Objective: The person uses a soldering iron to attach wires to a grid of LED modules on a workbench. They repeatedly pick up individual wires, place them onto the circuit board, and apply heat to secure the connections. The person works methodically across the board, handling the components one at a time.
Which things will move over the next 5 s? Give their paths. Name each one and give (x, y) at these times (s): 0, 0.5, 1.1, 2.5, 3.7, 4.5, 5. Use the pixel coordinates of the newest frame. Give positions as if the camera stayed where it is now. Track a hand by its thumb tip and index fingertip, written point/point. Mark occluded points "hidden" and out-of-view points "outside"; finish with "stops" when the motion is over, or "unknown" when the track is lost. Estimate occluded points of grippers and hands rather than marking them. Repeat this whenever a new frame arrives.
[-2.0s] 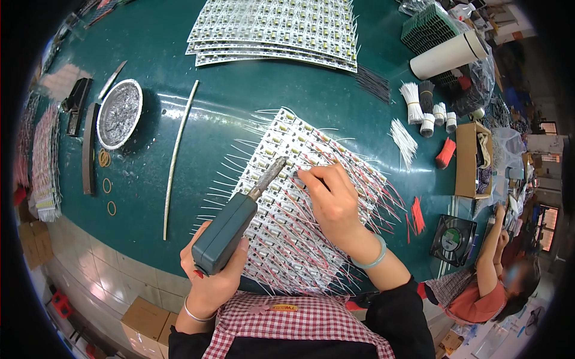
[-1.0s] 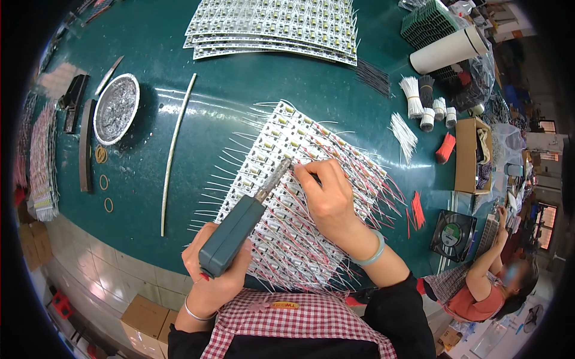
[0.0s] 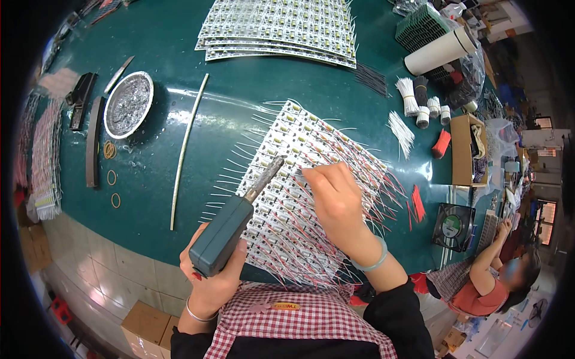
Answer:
dark green soldering iron gun: (234, 217) (245, 218) (253, 218) (237, 231) (237, 231) (113, 244) (152, 223)
left hand: (239, 243)/(232, 230) (247, 244)/(241, 232) (248, 243)/(243, 240) (240, 254)/(234, 244) (239, 255)/(234, 246) (141, 248)/(120, 235) (180, 245)/(160, 224)
right hand: (314, 186)/(308, 175) (310, 187)/(305, 173) (310, 188)/(304, 172) (306, 199)/(300, 184) (307, 199)/(299, 184) (307, 198)/(299, 184) (311, 202)/(307, 186)

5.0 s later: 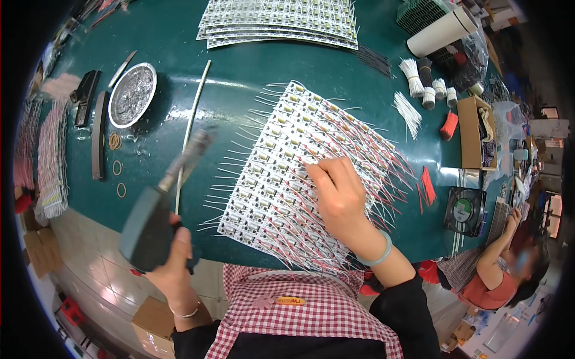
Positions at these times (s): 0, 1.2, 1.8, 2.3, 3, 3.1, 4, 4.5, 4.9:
dark green soldering iron gun: (154, 210) (240, 230) (225, 234) (238, 228) (241, 227) (239, 228) (228, 236) (237, 236) (239, 237)
left hand: (183, 231)/(162, 211) (242, 249)/(235, 246) (234, 256)/(226, 244) (241, 250)/(234, 242) (242, 248)/(236, 242) (241, 247)/(234, 242) (236, 256)/(226, 246) (238, 257)/(231, 251) (239, 258)/(232, 254)
right hand: (317, 184)/(312, 167) (305, 193)/(297, 176) (311, 201)/(303, 184) (306, 192)/(296, 177) (307, 192)/(296, 178) (307, 192)/(296, 178) (300, 204)/(293, 190) stops

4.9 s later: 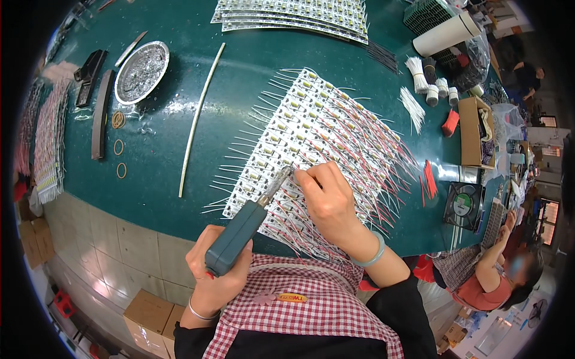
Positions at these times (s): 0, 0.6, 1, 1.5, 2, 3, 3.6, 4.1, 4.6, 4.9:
dark green soldering iron gun: (246, 220) (231, 226) (236, 231) (241, 232) (232, 234) (235, 242) (222, 250) (226, 255) (229, 253) (217, 257)
left hand: (245, 242)/(239, 238) (237, 249)/(230, 238) (240, 256)/(232, 245) (239, 254)/(233, 249) (236, 258)/(231, 247) (235, 263)/(229, 259) (232, 270)/(223, 260) (233, 272)/(225, 266) (232, 272)/(225, 269) (228, 275)/(219, 266)
right hand: (307, 189)/(301, 172) (310, 192)/(305, 177) (302, 197)/(295, 185) (302, 197)/(295, 184) (302, 197)/(296, 184) (297, 208)/(289, 196) (295, 205)/(289, 200) (293, 217)/(284, 210) stops

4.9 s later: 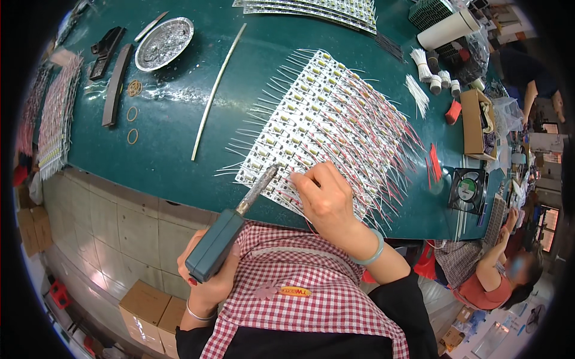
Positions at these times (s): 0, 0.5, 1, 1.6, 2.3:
dark green soldering iron gun: (225, 228) (223, 233) (233, 233) (218, 233) (212, 213)
left hand: (235, 249)/(226, 237) (232, 254)/(224, 243) (235, 252)/(229, 246) (229, 254)/(218, 242) (226, 235)/(209, 223)
right hand: (306, 188)/(297, 179) (297, 195)/(293, 192) (295, 193)/(293, 191) (295, 193)/(295, 192) (386, 54)/(386, 51)

